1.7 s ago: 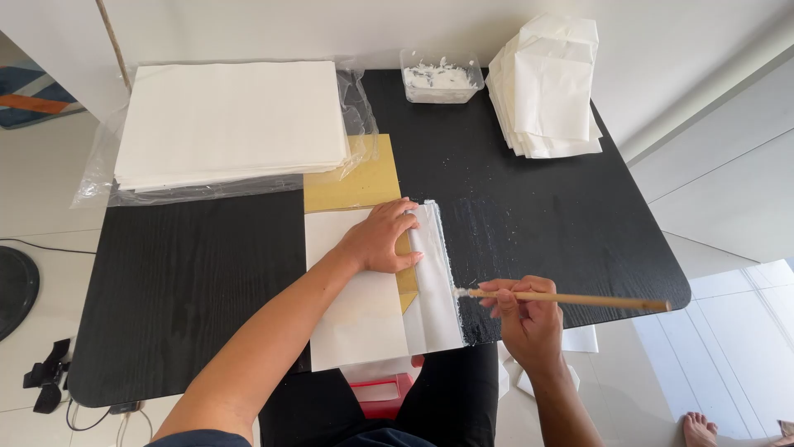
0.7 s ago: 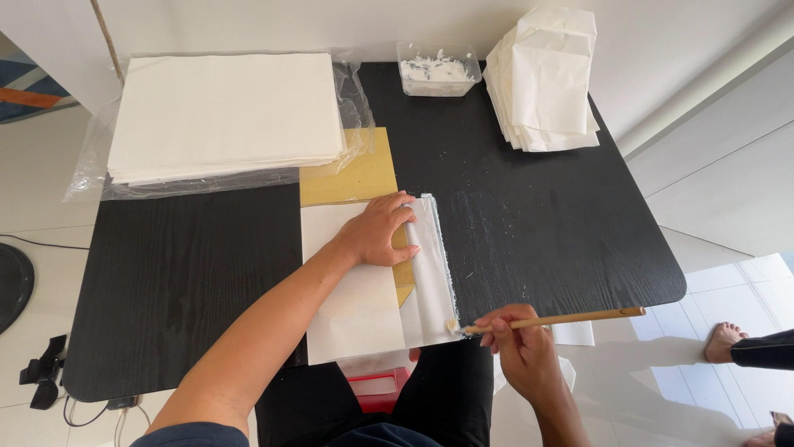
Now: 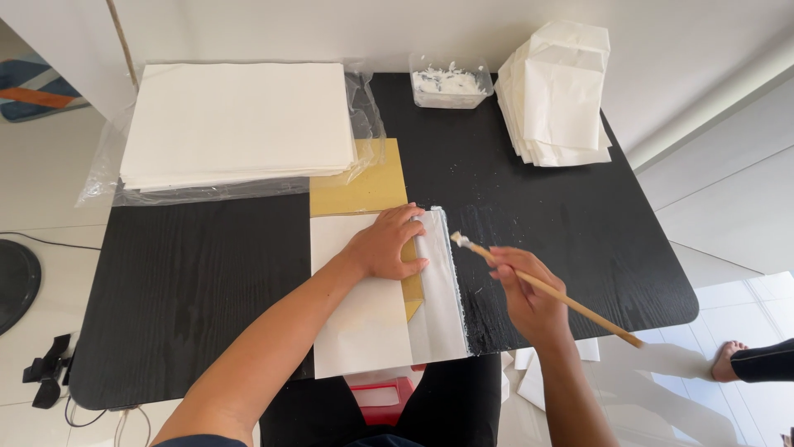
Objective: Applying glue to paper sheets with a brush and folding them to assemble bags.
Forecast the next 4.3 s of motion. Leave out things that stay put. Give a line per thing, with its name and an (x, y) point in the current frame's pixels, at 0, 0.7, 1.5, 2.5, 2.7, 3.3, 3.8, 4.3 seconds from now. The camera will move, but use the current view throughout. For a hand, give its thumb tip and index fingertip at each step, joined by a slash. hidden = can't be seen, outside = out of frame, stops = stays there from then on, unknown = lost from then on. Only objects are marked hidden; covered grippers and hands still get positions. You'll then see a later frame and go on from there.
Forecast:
wooden glue brush: (546, 288) (510, 251) (524, 301) (478, 84) (470, 82) (482, 84) (512, 93) (508, 89)
right hand: (501, 265)/(493, 260) (470, 244)/(468, 244) (490, 322)/(496, 342) (462, 79)/(458, 75) (458, 80)/(452, 75) (455, 81)/(452, 76) (482, 87)/(486, 84) (483, 83)/(488, 81)

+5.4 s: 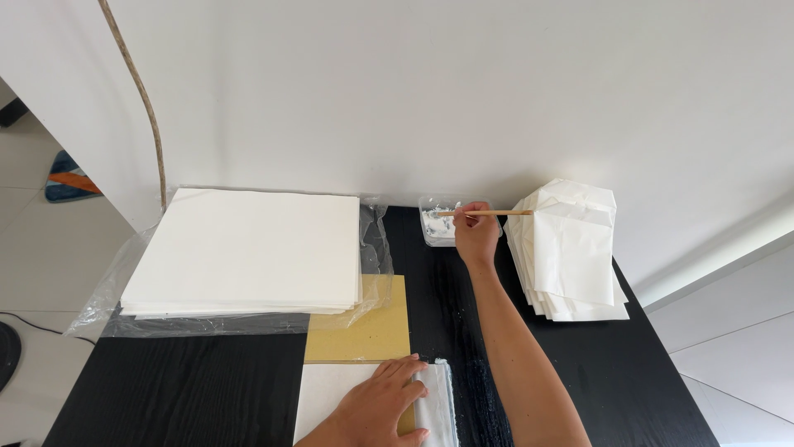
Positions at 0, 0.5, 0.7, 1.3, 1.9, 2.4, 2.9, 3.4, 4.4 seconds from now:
wooden glue brush: (484, 212) (526, 239) (551, 295) outside outside outside outside outside outside
right hand: (458, 210)/(463, 213) (502, 226)/(513, 229) (531, 279)/(539, 281) outside outside outside outside outside outside

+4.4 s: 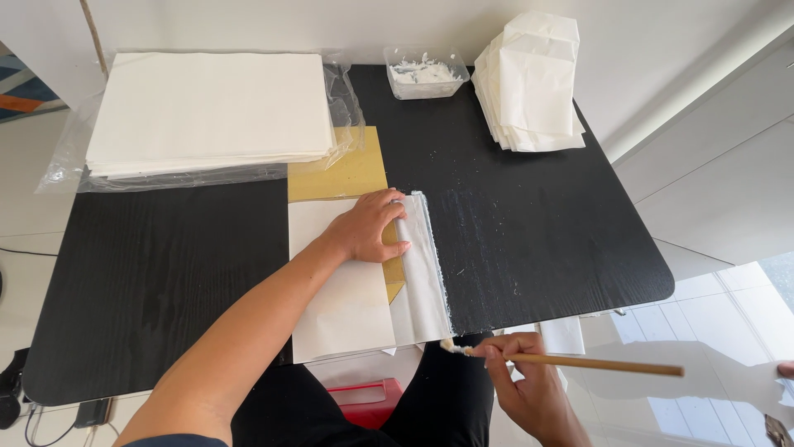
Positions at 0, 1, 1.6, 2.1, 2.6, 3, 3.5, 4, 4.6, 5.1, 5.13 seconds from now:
wooden glue brush: (562, 360) (493, 223) (476, 196) (501, 242) (520, 303) (526, 265) (493, 209) (469, 171) (495, 206) (493, 243) (493, 245)
right hand: (490, 352)/(501, 364) (447, 230)/(459, 230) (436, 184)/(447, 189) (454, 248)/(467, 251) (469, 328)/(475, 326) (474, 291)/(489, 296) (450, 229)/(461, 228) (434, 179)/(443, 178) (453, 218)/(461, 220) (458, 273)/(466, 270) (459, 278)/(466, 275)

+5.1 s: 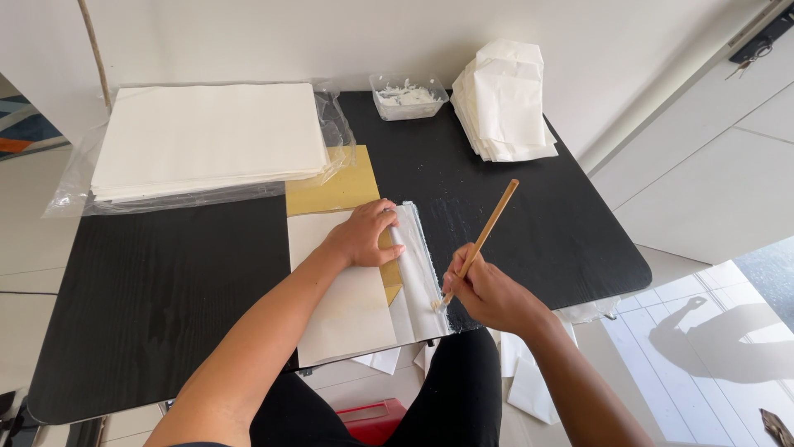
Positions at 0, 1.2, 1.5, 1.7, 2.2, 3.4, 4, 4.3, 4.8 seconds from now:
wooden glue brush: (478, 243) (470, 203) (455, 173) (444, 159) (455, 176) (479, 279) (587, 183) (514, 78) (444, 90)
left hand: (398, 252)/(393, 232) (399, 250)/(393, 231) (398, 250)/(391, 231) (399, 250)/(391, 232) (398, 249)/(391, 232) (401, 249)/(396, 230) (396, 225)/(399, 212) stops
right hand: (449, 276)/(456, 273) (441, 231)/(446, 226) (429, 202)/(435, 197) (421, 186)/(428, 181) (422, 186)/(431, 187) (451, 313)/(459, 315) (539, 205)/(538, 203) (480, 86)/(482, 87) (431, 88)/(428, 91)

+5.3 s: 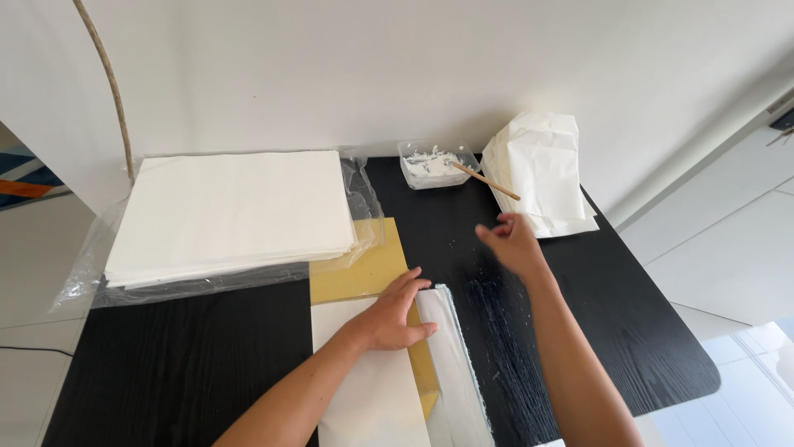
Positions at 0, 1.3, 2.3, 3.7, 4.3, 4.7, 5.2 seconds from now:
folded white paper sheet: (391, 382) (388, 388) (384, 387) (383, 391) stops
left hand: (436, 327)/(428, 284) (428, 325)/(425, 287) (422, 294)/(422, 276) (388, 430)/(367, 343) (393, 436)/(378, 343) (396, 441)/(379, 342) (396, 409)/(392, 335)
right hand: (479, 227)/(499, 221) outside outside/(463, 438) (520, 337)/(442, 308) (510, 331)/(438, 301) (488, 328)/(432, 301) (424, 327)/(409, 306)

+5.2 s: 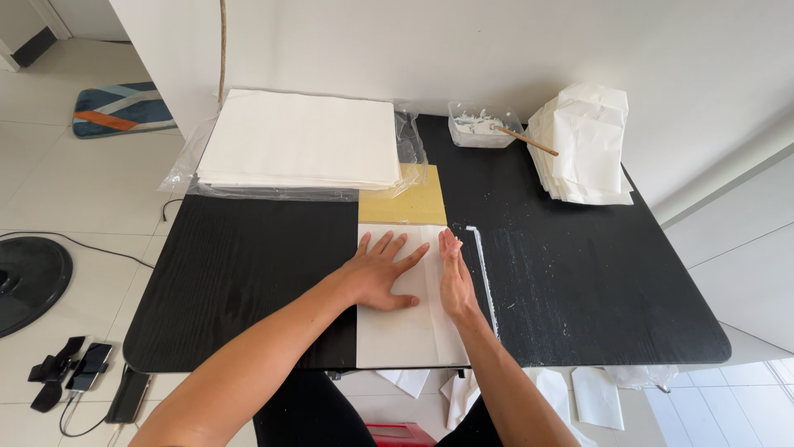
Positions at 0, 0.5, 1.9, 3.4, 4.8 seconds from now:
yellow cardboard template: (404, 255) (404, 255) (404, 255) (406, 254) (407, 273)
left hand: (423, 301)/(426, 250) (423, 306)/(428, 262) (442, 386)/(448, 339) (403, 375)/(388, 308) (388, 323)/(397, 302)
right hand: (456, 239)/(443, 232) (425, 288)/(431, 264) (443, 280)/(428, 254) (445, 377)/(449, 330) (427, 332)/(439, 303)

